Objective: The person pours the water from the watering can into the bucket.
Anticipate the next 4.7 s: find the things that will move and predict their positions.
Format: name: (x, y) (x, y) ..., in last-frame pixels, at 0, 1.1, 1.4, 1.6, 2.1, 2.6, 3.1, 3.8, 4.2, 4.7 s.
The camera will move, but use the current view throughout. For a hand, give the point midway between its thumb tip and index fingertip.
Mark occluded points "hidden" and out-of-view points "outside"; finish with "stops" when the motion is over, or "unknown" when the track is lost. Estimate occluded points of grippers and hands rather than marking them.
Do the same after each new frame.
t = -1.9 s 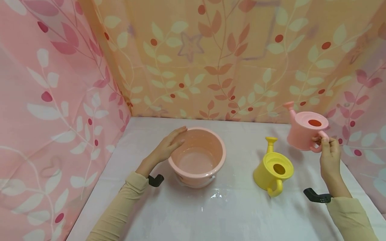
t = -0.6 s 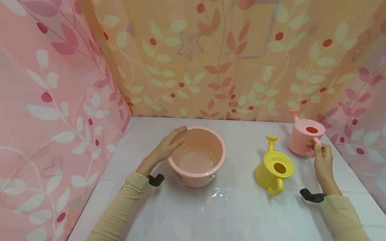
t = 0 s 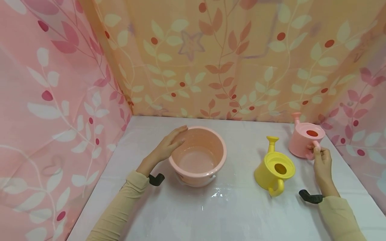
right hand: (316, 147) (317, 152) (317, 153) (316, 154) (320, 160) (317, 166) (308, 169) (301, 177) (296, 181) (285, 186)

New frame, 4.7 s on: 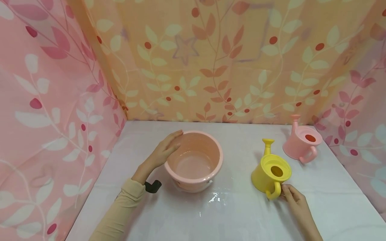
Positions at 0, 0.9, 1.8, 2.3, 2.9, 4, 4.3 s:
right hand: (281, 188) (274, 188) (275, 188) (279, 189) (281, 188) (284, 182) (283, 181)

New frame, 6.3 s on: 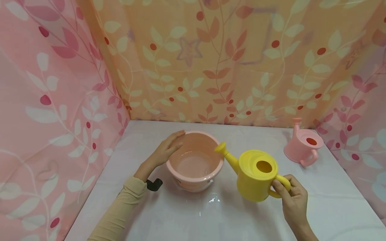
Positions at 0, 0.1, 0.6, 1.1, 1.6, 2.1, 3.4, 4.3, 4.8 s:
yellow watering can: (256, 175) (256, 176) (255, 175) (254, 173) (255, 169) (254, 165) (253, 160) stops
right hand: (275, 183) (275, 183) (274, 180) (274, 176) (274, 171) (273, 165) (271, 161) stops

